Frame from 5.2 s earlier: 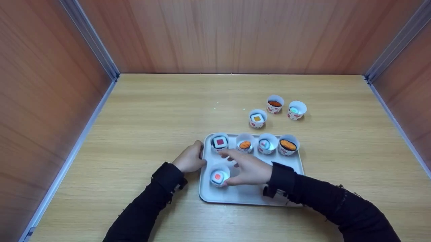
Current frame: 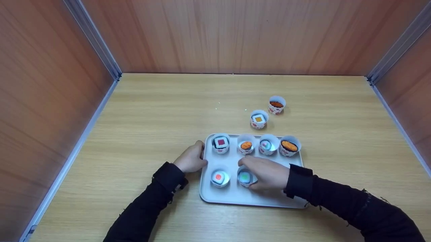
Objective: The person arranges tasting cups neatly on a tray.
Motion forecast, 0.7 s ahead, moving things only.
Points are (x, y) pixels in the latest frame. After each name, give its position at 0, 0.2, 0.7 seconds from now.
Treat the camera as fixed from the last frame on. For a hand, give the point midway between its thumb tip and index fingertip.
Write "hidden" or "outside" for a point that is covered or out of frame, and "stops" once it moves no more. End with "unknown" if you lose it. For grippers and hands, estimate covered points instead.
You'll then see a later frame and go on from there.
right hand: (240, 177) (240, 177) (249, 149)

